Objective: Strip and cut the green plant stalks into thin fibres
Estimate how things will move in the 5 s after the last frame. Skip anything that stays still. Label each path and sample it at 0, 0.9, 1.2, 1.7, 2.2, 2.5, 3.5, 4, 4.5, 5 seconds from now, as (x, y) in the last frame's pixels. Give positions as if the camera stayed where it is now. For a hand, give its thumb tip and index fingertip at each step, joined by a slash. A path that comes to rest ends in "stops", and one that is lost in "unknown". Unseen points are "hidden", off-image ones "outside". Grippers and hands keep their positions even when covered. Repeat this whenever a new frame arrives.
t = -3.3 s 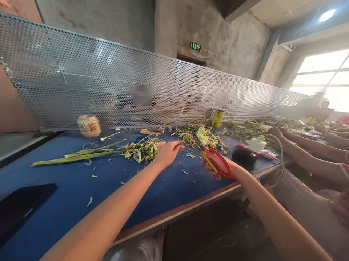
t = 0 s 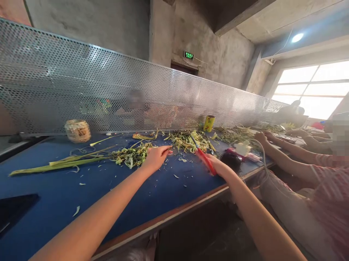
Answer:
red and yellow scissors: hidden (138, 151) (141, 159) (133, 163) (136, 162) (137, 162) (142, 159) (134, 168) (155, 160) (170, 162)
small thin plant sprig: hidden (115, 147) (116, 147) (105, 153) hidden hidden (111, 150) (109, 147) (110, 145) (130, 155)
left hand: (168, 150)/(172, 147) (110, 155)/(110, 154) (111, 156)/(103, 159) (103, 153)/(100, 149) (106, 153)/(104, 148) (106, 154)/(105, 148) (106, 157)/(102, 157) (105, 157)/(98, 159) (105, 158)/(98, 159) (125, 165)/(111, 173)

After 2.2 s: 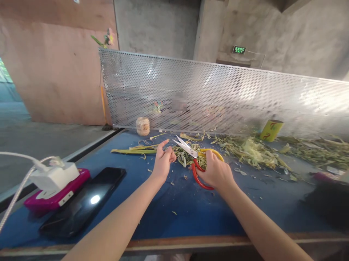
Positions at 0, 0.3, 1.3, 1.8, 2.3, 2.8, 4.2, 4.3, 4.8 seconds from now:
red and yellow scissors: (199, 159) (199, 159) (205, 157) (198, 165) (213, 162) (231, 168) stops
small thin plant sprig: hidden hidden (173, 143) (173, 140) (174, 139) (192, 152) (194, 163) (196, 164) (197, 165)
left hand: (173, 146)/(169, 141) (172, 146)/(170, 141) (170, 149)/(167, 148) (169, 149)/(166, 149) (169, 149)/(166, 150) (187, 160)/(176, 165) (192, 161)/(190, 150) (194, 162)/(190, 149) (194, 167)/(188, 147)
right hand: (193, 165)/(204, 159) (194, 164)/(205, 159) (198, 159)/(206, 162) (192, 167)/(201, 169) (210, 163)/(221, 162) (203, 160)/(197, 149) (200, 167)/(196, 163) stops

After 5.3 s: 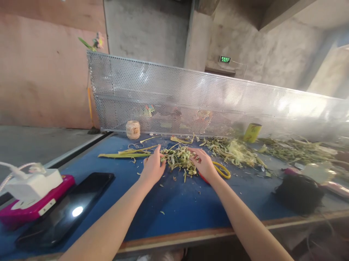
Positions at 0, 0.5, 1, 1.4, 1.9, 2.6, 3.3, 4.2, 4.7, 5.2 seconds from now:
long green stalk leaf: (127, 155) (127, 155) (127, 155) (127, 155) (135, 155) (154, 126) (180, 143) (182, 156) (186, 169) (183, 180)
left hand: (166, 163)/(161, 146) (130, 156)/(136, 140) (127, 156)/(138, 141) (125, 155)/(135, 142) (124, 155)/(132, 143) (138, 129)/(146, 114) (163, 146)/(181, 133) (166, 157)/(180, 152) (178, 174)/(191, 171) (169, 154)/(161, 142)
right hand: (192, 159)/(188, 150) (194, 158)/(190, 152) (193, 159)/(189, 156) (193, 160)/(189, 158) (193, 161)/(189, 159) (195, 159)/(191, 156) (194, 152)/(195, 148) (195, 149)/(192, 145) (176, 154)/(177, 156) (176, 165)/(177, 170)

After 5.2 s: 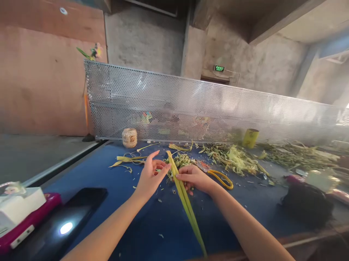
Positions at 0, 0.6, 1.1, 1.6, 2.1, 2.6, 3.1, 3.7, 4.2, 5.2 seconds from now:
long green stalk leaf: (184, 197) (189, 201) (183, 202) (178, 202) (186, 204) (189, 205) (180, 199) (187, 203) (188, 214) (196, 219)
left hand: (168, 165)/(159, 151) (172, 168)/(164, 156) (175, 173)/(169, 161) (173, 171)/(165, 157) (175, 175)/(170, 159) (176, 178)/(176, 164) (174, 174)/(170, 160) (177, 177)/(171, 158) (178, 179)/(171, 156) (180, 186)/(172, 168)
right hand: (175, 177)/(176, 183) (177, 177)/(181, 183) (173, 180)/(181, 182) (176, 173)/(180, 181) (177, 175)/(182, 183) (178, 176)/(184, 183) (179, 174)/(183, 180) (179, 169)/(185, 175) (179, 175)/(187, 180) (182, 185)/(188, 187)

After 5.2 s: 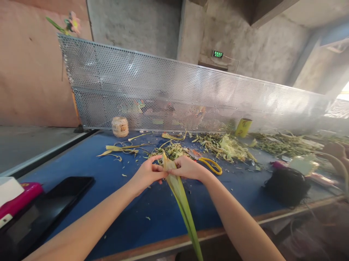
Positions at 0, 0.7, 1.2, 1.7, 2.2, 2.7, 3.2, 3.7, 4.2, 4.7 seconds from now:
long green stalk leaf: (183, 203) (181, 201) (179, 198) (178, 197) (181, 200) (176, 199) (174, 194) (168, 197) (176, 194) (179, 199)
left hand: (169, 173)/(162, 156) (168, 170)/(160, 154) (167, 167)/(159, 153) (168, 167)/(159, 153) (167, 169)/(159, 154) (163, 169)/(162, 154) (166, 161)/(158, 146) (165, 163)/(161, 148) (162, 164)/(160, 150) (163, 162)/(158, 143)
right hand: (170, 173)/(177, 174) (170, 171)/(172, 170) (169, 168)/(175, 167) (170, 168)/(177, 170) (168, 168)/(176, 169) (167, 168)/(173, 169) (168, 161)/(171, 167) (166, 164)/(172, 170) (167, 161)/(171, 166) (165, 162)/(172, 167)

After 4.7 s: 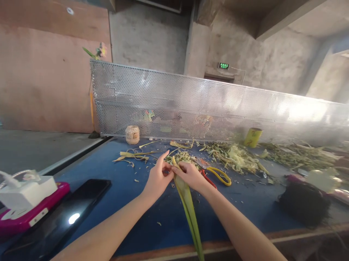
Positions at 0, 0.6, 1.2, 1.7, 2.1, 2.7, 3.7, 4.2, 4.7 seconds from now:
long green stalk leaf: (189, 207) (181, 206) (189, 208) (178, 205) (190, 203) (183, 191) (185, 186) stops
left hand: (173, 169)/(169, 151) (174, 171)/(166, 151) (173, 168)/(163, 147) (168, 166)/(153, 151) (183, 174)/(161, 154) (179, 173)/(166, 156) (177, 171)/(166, 152) (177, 170)/(168, 153) (178, 170)/(164, 151)
right hand: (175, 169)/(181, 174) (175, 169)/(184, 176) (175, 167)/(184, 173) (179, 163)/(186, 171) (183, 160)/(189, 165) (182, 163)/(185, 165) (181, 167)/(185, 170) (181, 168)/(185, 173) (182, 165)/(184, 170)

